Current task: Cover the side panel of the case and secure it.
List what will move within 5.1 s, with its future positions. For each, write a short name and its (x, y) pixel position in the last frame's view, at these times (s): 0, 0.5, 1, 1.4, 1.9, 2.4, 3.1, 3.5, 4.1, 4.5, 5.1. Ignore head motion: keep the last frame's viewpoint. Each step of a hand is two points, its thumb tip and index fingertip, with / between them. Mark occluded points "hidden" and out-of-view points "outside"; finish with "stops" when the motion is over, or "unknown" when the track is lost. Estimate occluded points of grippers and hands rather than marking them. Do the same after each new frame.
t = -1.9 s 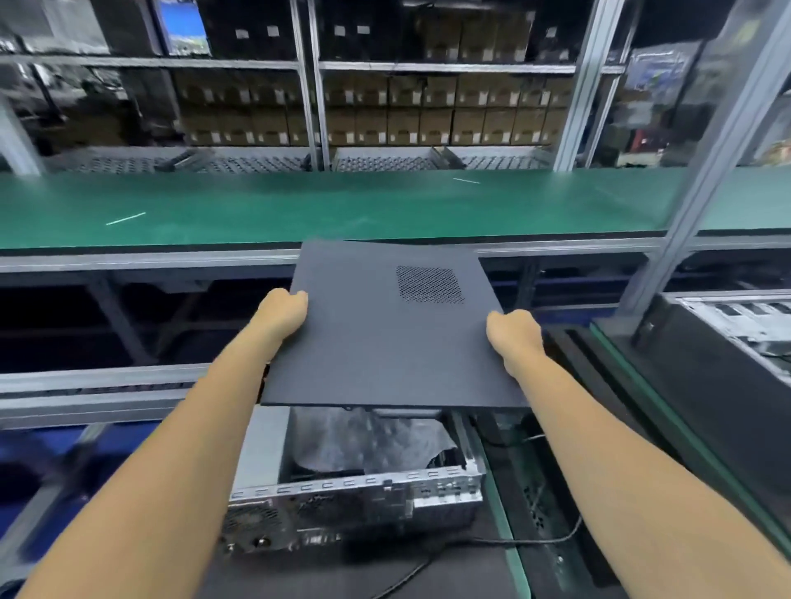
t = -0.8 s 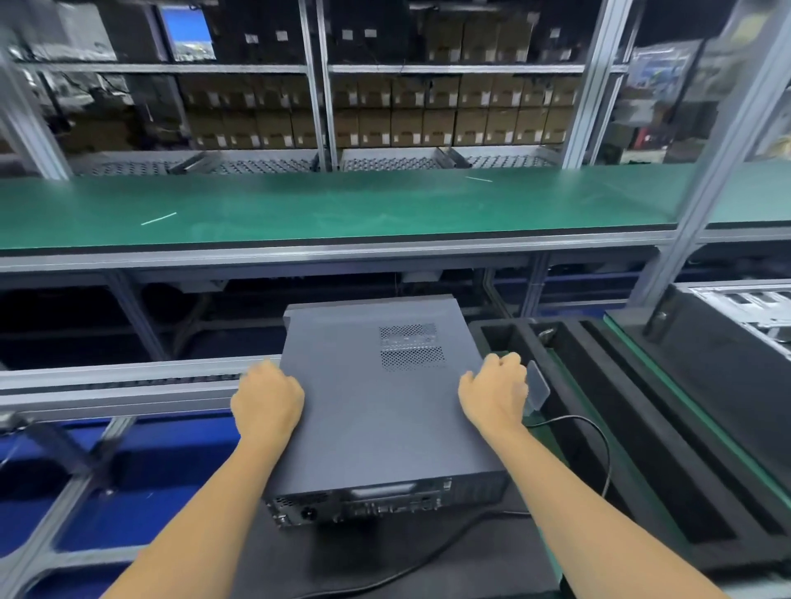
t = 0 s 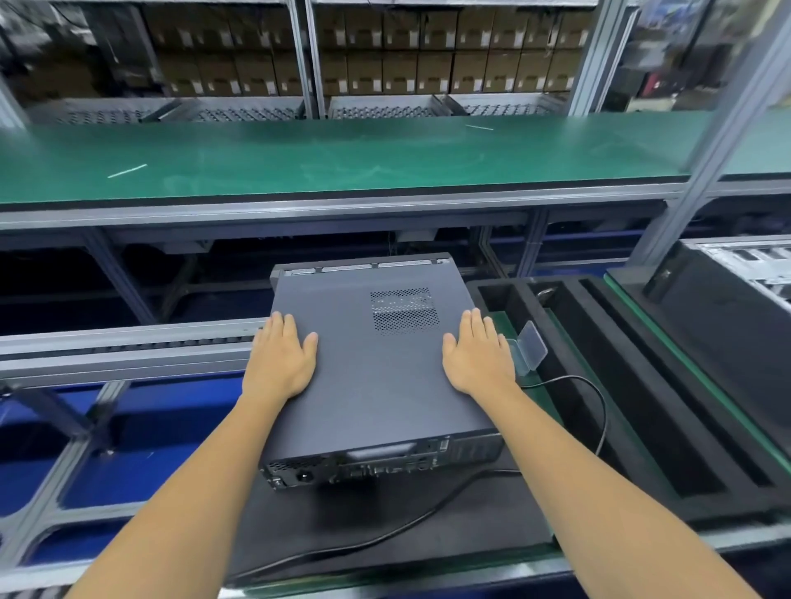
left hand: (309, 331)/(294, 336) (309, 341)/(291, 345) (307, 334)/(289, 339) (307, 327)/(290, 333) (311, 321)/(292, 318) (303, 333)/(291, 336) (286, 379)/(272, 376) (331, 431)/(268, 371) (309, 433)/(263, 380) (301, 427)/(263, 380) (279, 434)/(265, 384)
right hand: (451, 331)/(470, 306) (454, 341)/(475, 314) (450, 334)/(467, 308) (444, 328)/(462, 302) (443, 323)/(460, 296) (448, 333)/(466, 309) (434, 388)/(471, 340) (440, 425)/(473, 347) (450, 417)/(478, 350) (452, 415)/(481, 351) (468, 413)/(487, 358)

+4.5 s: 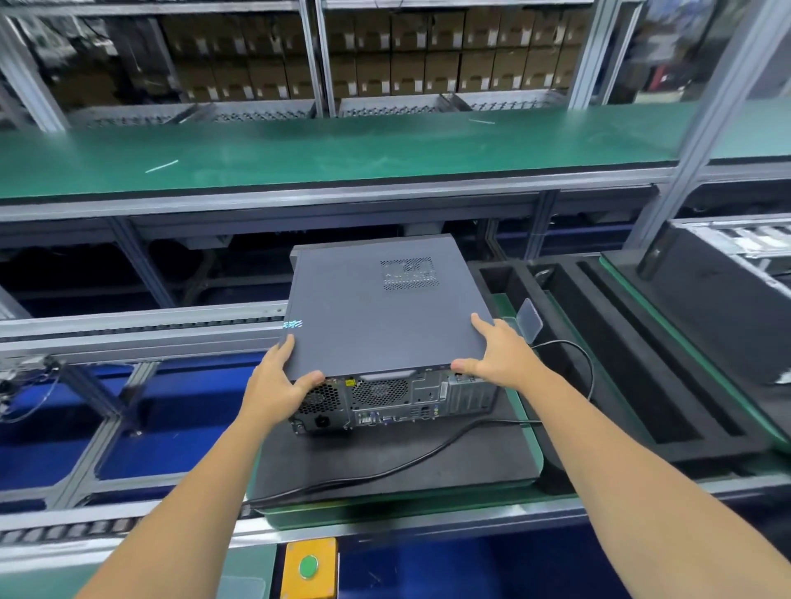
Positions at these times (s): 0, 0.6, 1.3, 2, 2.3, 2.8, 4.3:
dark gray vented side panel: (383, 305) (381, 305) (380, 307) (379, 305) (379, 304) (383, 305) (352, 319)
left hand: (320, 370)/(287, 334) (302, 375)/(290, 335) (288, 368)/(282, 341) (304, 370)/(285, 351) (316, 378)/(285, 356) (295, 369)/(282, 356) (538, 322)/(532, 320)
right hand: (448, 362)/(475, 312) (462, 360)/(481, 317) (469, 359)/(482, 316) (471, 362)/(483, 320) (472, 364)/(484, 321) (484, 359)/(494, 321) (600, 319)/(592, 329)

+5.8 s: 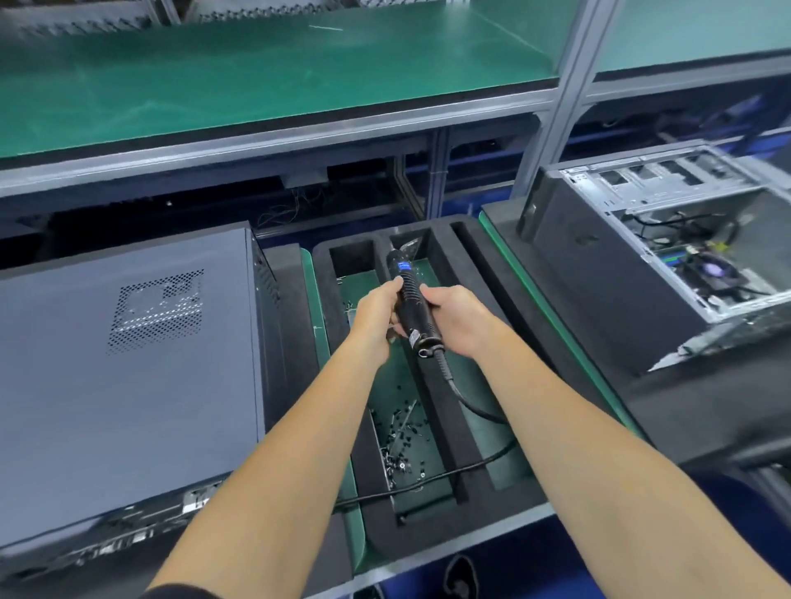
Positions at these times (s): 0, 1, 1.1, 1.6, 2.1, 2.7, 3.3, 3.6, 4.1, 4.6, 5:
black corded electric screwdriver: (414, 305) (440, 340) (439, 339) (435, 338) (431, 313) (289, 336) outside outside outside outside outside
small screw: hidden hidden hidden hidden hidden (202, 252) (2, 351) (93, 381) hidden hidden hidden
left hand: (403, 283)/(410, 293) (392, 406)/(398, 403) (393, 409)/(399, 404) (399, 416)/(401, 409) (383, 343)/(393, 339) (195, 245)/(203, 249) (12, 340)/(3, 356) (80, 369)/(102, 387) (191, 538)/(211, 556) (225, 524)/(244, 528) (244, 504)/(260, 502)
right hand: (418, 290)/(397, 295) (415, 332)/(418, 336) (412, 335)/(417, 339) (407, 341)/(420, 340) (403, 316)/(409, 317) (248, 354)/(266, 331) outside outside/(37, 541) outside outside outside

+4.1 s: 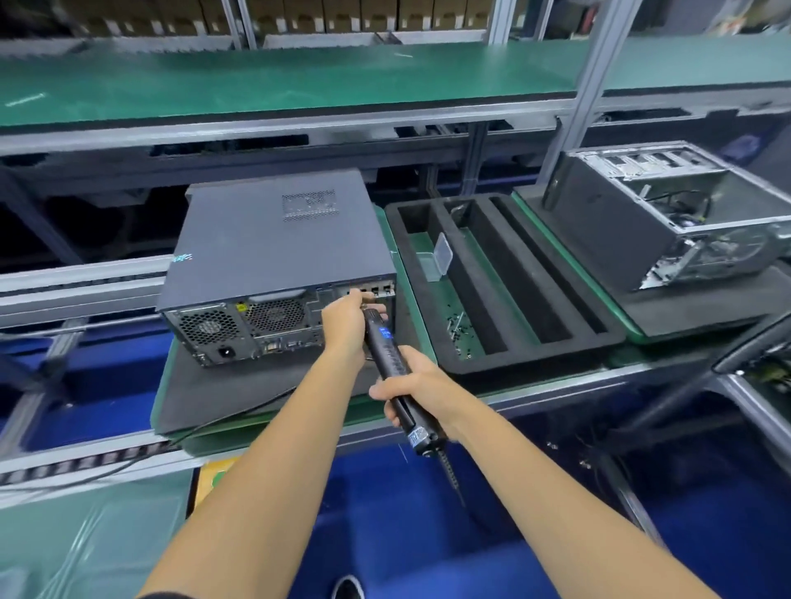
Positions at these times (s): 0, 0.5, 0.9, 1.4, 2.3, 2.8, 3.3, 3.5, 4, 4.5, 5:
black corded electric screwdriver: (399, 380) (406, 372) (414, 362) stops
left hand: (360, 294)/(374, 300) (379, 290)/(390, 291) (385, 287)/(395, 287) (384, 287)/(394, 286) (381, 282)/(397, 285) (382, 283)/(396, 287) (372, 290)/(384, 292) (380, 287)/(390, 287) (383, 282)/(388, 285) (384, 283)/(387, 285) (391, 285)/(392, 288)
right hand: (369, 392)/(375, 365) (375, 382)/(384, 357) (384, 374)/(395, 351) (385, 375)/(395, 351) (390, 375)/(399, 347) (384, 374)/(396, 347) (381, 373)/(391, 347) (379, 373)/(391, 346) (379, 367)/(392, 344) (383, 371)/(394, 345) (400, 348)/(392, 352)

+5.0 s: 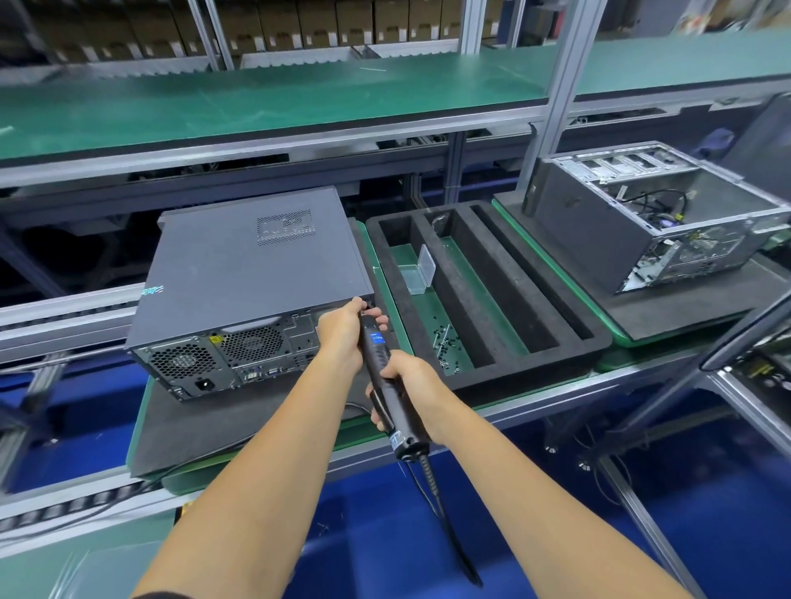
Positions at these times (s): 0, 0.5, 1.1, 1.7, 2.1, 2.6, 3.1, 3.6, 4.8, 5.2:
black corded electric screwdriver: (392, 385) (400, 377) (396, 378) (394, 378) (396, 378) (393, 380) (380, 384) (380, 385) (402, 377) (463, 308)
left hand: (368, 307)/(368, 311) (368, 308)/(368, 307) (368, 306)/(369, 306) (365, 304)/(370, 306) (368, 305)/(370, 305) (365, 306)/(368, 305) (354, 310)/(356, 310) (336, 289)/(358, 266) (352, 288)/(370, 290) (421, 262)/(430, 269)
right hand: (378, 375)/(370, 379) (386, 362)/(388, 367) (394, 362)/(397, 363) (392, 364)/(408, 379) (395, 362)/(397, 382) (374, 365)/(396, 379) (348, 400)/(368, 374) (349, 398)/(367, 376) (369, 390)/(390, 370) (435, 311)/(449, 303)

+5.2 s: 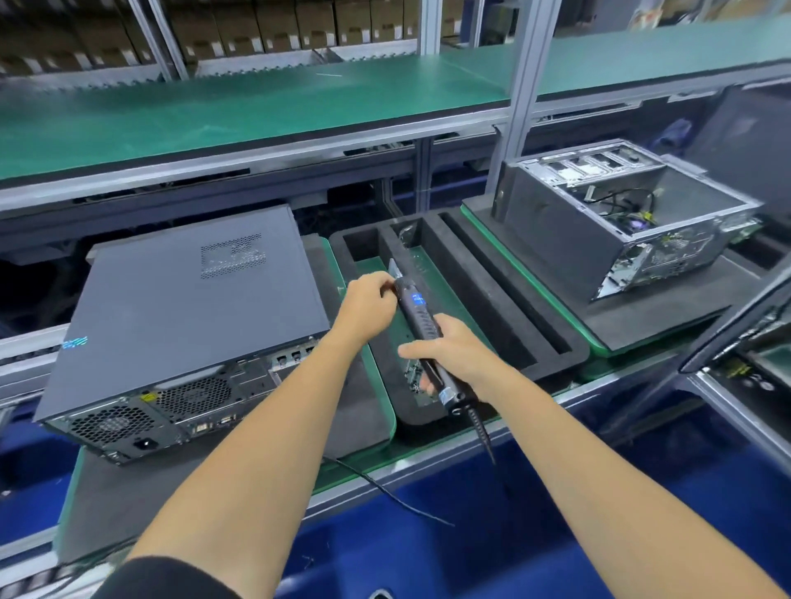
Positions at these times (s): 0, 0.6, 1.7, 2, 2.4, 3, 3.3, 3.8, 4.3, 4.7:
black corded electric screwdriver: (429, 342) (451, 318) (440, 313) stops
left hand: (381, 291)/(392, 297) (407, 317)/(413, 317) (422, 347)/(427, 345) (415, 338)/(418, 340) (416, 353)/(415, 345) (418, 369)/(420, 366) (421, 372)/(423, 370) (418, 366)/(421, 370) (425, 360)/(430, 355) (416, 336)/(426, 338)
right hand: (398, 349)/(414, 336) (433, 320)/(438, 313) (423, 313)/(430, 311) stops

